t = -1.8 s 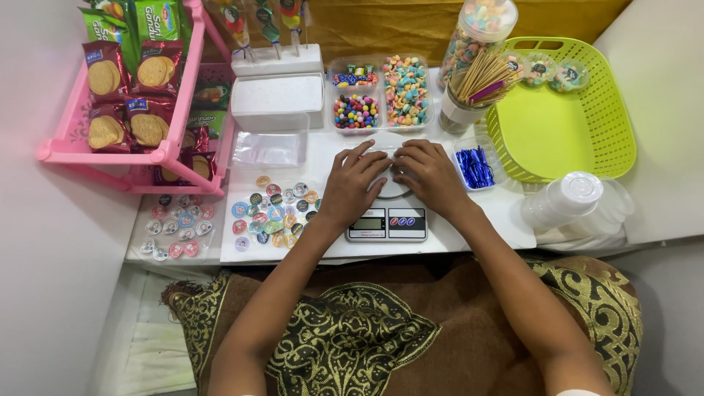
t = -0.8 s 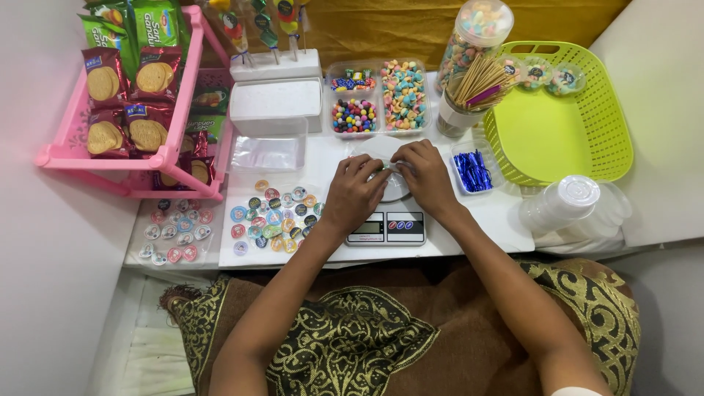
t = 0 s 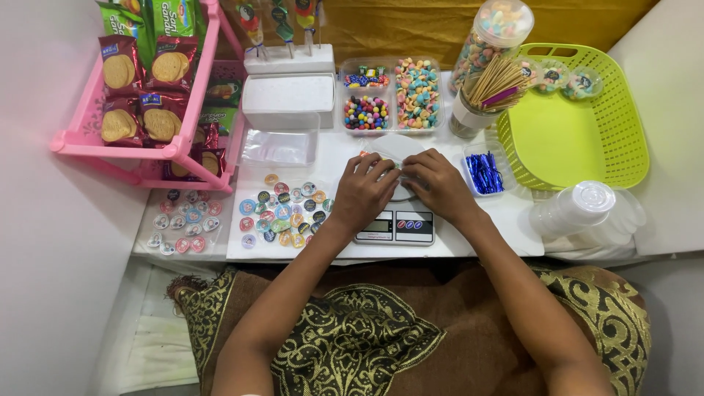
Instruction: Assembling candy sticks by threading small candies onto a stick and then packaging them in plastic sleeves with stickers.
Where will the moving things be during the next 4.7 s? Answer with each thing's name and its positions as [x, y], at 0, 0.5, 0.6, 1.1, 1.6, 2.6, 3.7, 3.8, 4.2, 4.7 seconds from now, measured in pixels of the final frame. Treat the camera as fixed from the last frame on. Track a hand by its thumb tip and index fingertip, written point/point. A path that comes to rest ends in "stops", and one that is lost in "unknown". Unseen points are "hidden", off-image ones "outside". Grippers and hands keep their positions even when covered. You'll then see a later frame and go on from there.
colorful candy stick in clear sleeve: [397, 168] [397, 168] [398, 167] [391, 174] [387, 175] [394, 155] [395, 149] [390, 153] [388, 159] [384, 164]
left hand: [397, 181]/[401, 170] [396, 179]/[399, 171] [396, 177]/[398, 166] [396, 177]/[397, 169] [397, 180]/[397, 169] [370, 153]/[372, 150] [404, 171]/[401, 163] [406, 173]/[406, 168] [404, 174]/[407, 174] [408, 173]/[407, 179]
right hand: [404, 180]/[401, 171] [402, 173]/[403, 172] [403, 174]/[403, 174] [402, 177]/[399, 173] [401, 179]/[399, 176] [415, 162]/[415, 165] [411, 164]/[414, 167] [408, 167]/[409, 172] [404, 173]/[404, 179] [402, 178]/[412, 188]

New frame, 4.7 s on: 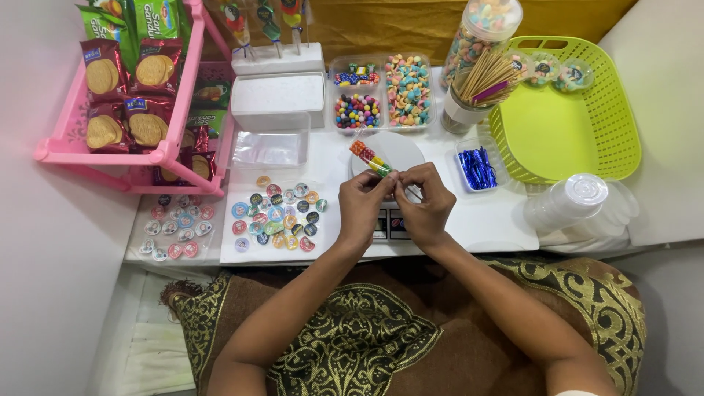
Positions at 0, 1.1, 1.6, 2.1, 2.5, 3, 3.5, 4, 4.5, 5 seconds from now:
colorful candy stick in clear sleeve: [375, 163] [390, 149] [390, 151] [413, 128] [385, 146] [373, 160] [373, 159] [373, 160] [371, 162] [368, 167]
left hand: [400, 171]/[399, 177] [414, 164]/[421, 166] [408, 170]/[415, 171] [470, 169]/[473, 171] [386, 187]/[385, 189] [382, 199]/[380, 200] [383, 196]/[384, 195] [382, 194]/[384, 189] [384, 178]/[385, 185] [383, 178]/[383, 184]
right hand: [394, 176]/[403, 186] [418, 156]/[438, 168] [412, 161]/[431, 172] [436, 144]/[448, 147] [409, 159]/[413, 154] [389, 171]/[394, 163] [389, 173]/[393, 168] [391, 171]/[394, 166] [392, 171]/[393, 167] [388, 174]/[390, 171]

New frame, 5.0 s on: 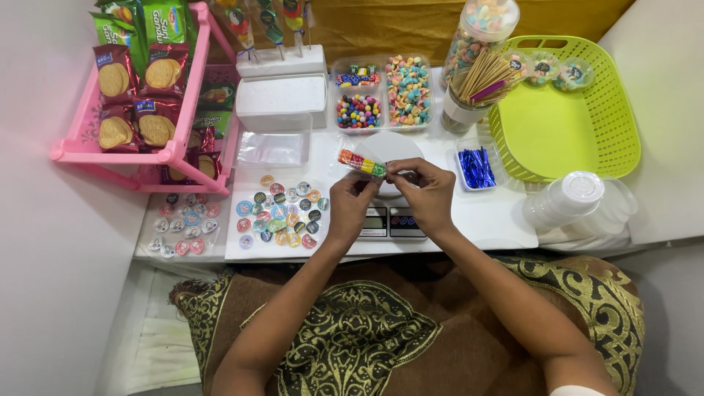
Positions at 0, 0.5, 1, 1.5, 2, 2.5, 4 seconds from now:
colorful candy stick in clear sleeve: [366, 165] [366, 166] [363, 167] [365, 166] [365, 165] [367, 163] [368, 195]
blue twist tie: [384, 178] [383, 176] [383, 173] [384, 171] [384, 174] [384, 175] [369, 186]
left hand: [382, 176]/[382, 182] [383, 180]/[385, 179] [385, 179]/[382, 173] [383, 178]/[381, 174] [380, 180]/[380, 179] [381, 181]/[380, 177] [366, 177]/[364, 183]
right hand: [386, 172]/[388, 169] [386, 171]/[388, 169] [384, 174]/[389, 161] [384, 173]/[391, 161] [385, 171]/[389, 160] [386, 171]/[387, 165] [378, 189]/[373, 193]

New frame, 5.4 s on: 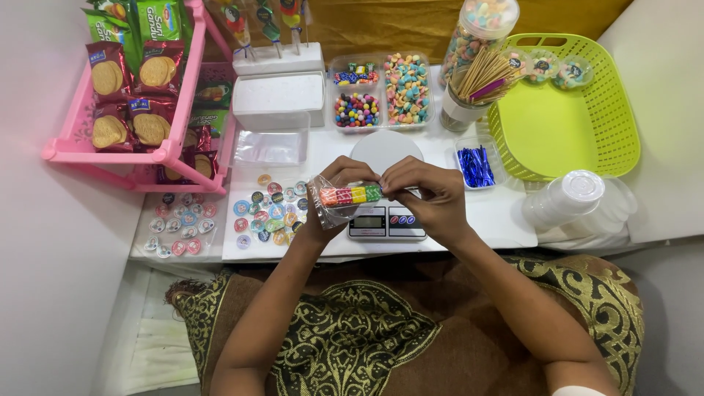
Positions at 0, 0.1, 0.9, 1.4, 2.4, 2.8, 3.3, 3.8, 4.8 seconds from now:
colorful candy stick in clear sleeve: [355, 195] [355, 194] [369, 165] [373, 158] [364, 175] [344, 233] [345, 246] [347, 249] [364, 188]
blue twist tie: [382, 186] [381, 185] [393, 178] [395, 178] [386, 178] [368, 213] [373, 223] [376, 229] [396, 198]
left hand: [375, 199]/[377, 181] [375, 191]/[376, 180] [390, 180]/[395, 187] [395, 185]/[396, 183] [380, 178]/[381, 180] [361, 214]/[360, 214] [369, 212]/[382, 214] [374, 224]/[376, 232] [393, 200]/[392, 199]
right hand: [382, 190]/[384, 195] [381, 187]/[383, 194] [399, 167]/[393, 179] [401, 160]/[393, 169] [386, 177]/[385, 188] [366, 212]/[373, 228] [371, 221]/[386, 225] [371, 230]/[388, 228] [402, 198]/[404, 220]

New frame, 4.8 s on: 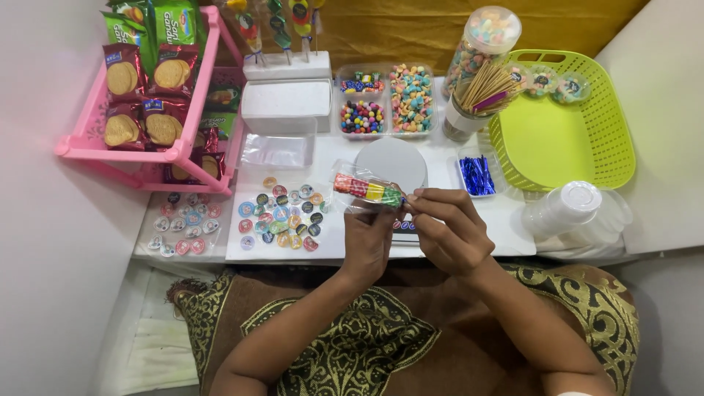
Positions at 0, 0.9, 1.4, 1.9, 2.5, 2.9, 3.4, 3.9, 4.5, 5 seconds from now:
colorful candy stick in clear sleeve: [373, 192] [375, 176] [367, 174] [386, 177] [389, 184] stops
blue twist tie: [404, 202] [401, 190] [392, 188] [388, 204] [383, 210] [387, 208] [390, 204] stops
left hand: [400, 205]/[398, 204] [397, 194]/[395, 190] [373, 173]/[371, 162] [391, 176]/[388, 161] [394, 182]/[392, 168] [392, 190]/[381, 163] [390, 186]/[387, 166] [340, 176]/[339, 178] [308, 203]/[315, 192] [325, 211]/[325, 198]
right hand: [411, 203]/[412, 224] [403, 187]/[402, 205] [395, 186]/[395, 192] [391, 179]/[394, 178] [401, 169]/[400, 174] [403, 170]/[405, 172] [407, 167]/[408, 158] [414, 160]/[412, 160] [411, 161]/[409, 163] [408, 162]/[406, 165]

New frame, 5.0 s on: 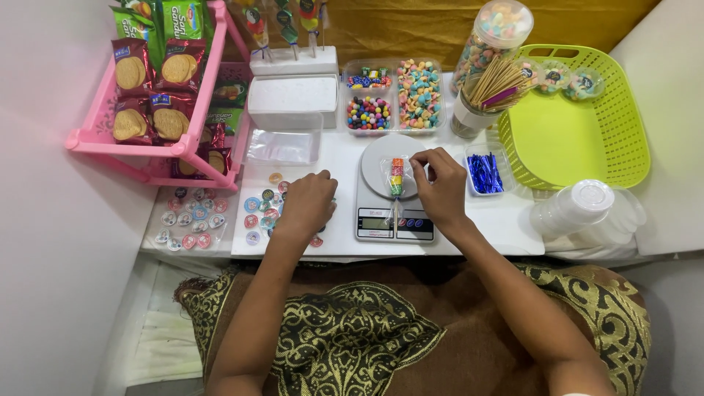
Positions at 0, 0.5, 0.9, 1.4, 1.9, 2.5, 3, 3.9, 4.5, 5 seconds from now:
round green sticker: hidden hidden hidden hidden [362, 182] [395, 172] stops
left hand: [329, 208]/[329, 194] [322, 201]/[324, 191] [323, 200]/[325, 195] [325, 192]/[327, 190] [368, 188]/[363, 179] [386, 193]/[394, 170] [388, 191]/[396, 166] [387, 191]/[394, 167] [384, 188]/[393, 172] [379, 186]/[385, 170]
right hand: [413, 159]/[411, 161] [410, 161]/[407, 163] [341, 257]/[331, 229] [337, 277]/[328, 238] [383, 183]/[381, 176] [399, 171]/[400, 166] [400, 170]/[400, 163] [399, 170]/[400, 167] [402, 171]/[402, 169] [409, 164]/[414, 164]

